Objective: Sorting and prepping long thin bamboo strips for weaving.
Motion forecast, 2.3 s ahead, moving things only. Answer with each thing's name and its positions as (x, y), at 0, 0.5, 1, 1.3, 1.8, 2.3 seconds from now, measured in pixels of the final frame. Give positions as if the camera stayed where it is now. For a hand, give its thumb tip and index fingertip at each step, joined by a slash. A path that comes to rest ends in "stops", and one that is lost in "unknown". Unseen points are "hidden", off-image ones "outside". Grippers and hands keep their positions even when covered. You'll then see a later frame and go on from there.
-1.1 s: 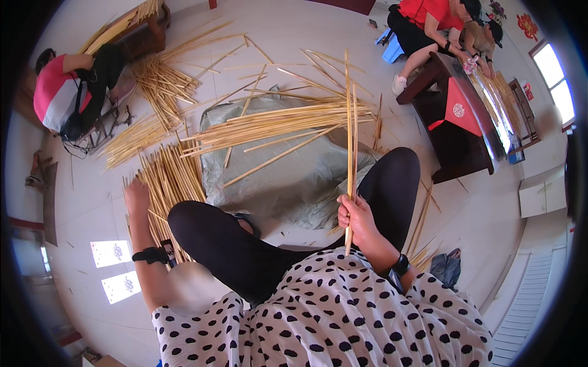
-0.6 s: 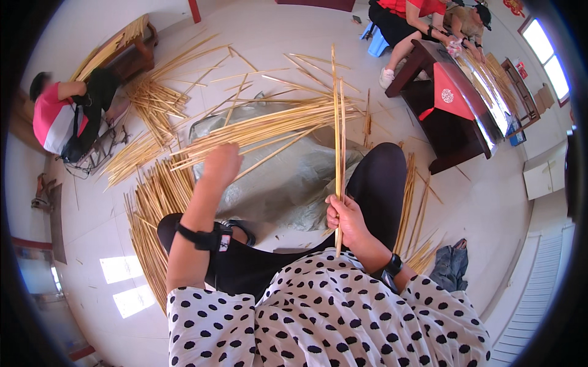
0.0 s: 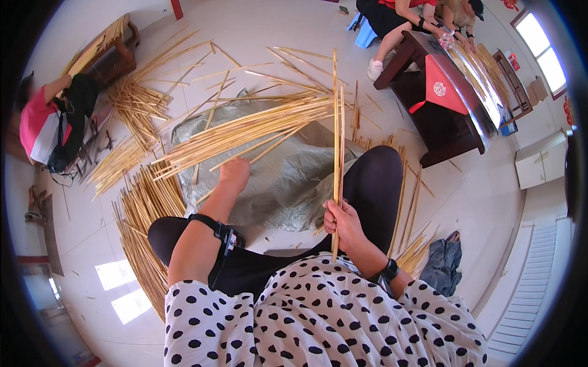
small bunch of bamboo strips: (338, 156) (336, 155) (347, 157) (340, 157) (340, 158) (369, 152)
pair of thin bamboo strips: (261, 155) (260, 152) (271, 144) (275, 148) (280, 157) (296, 132)
left hand: (241, 166)/(241, 162) (244, 149)/(245, 139) (248, 143)/(249, 136) (235, 158)/(234, 158) (233, 179)/(234, 178) (276, 197)/(276, 200)
right hand: (330, 199)/(327, 205) (329, 200)/(325, 205) (337, 200)/(333, 206) (332, 201)/(328, 207) (331, 202)/(327, 208) (346, 192)/(338, 198)

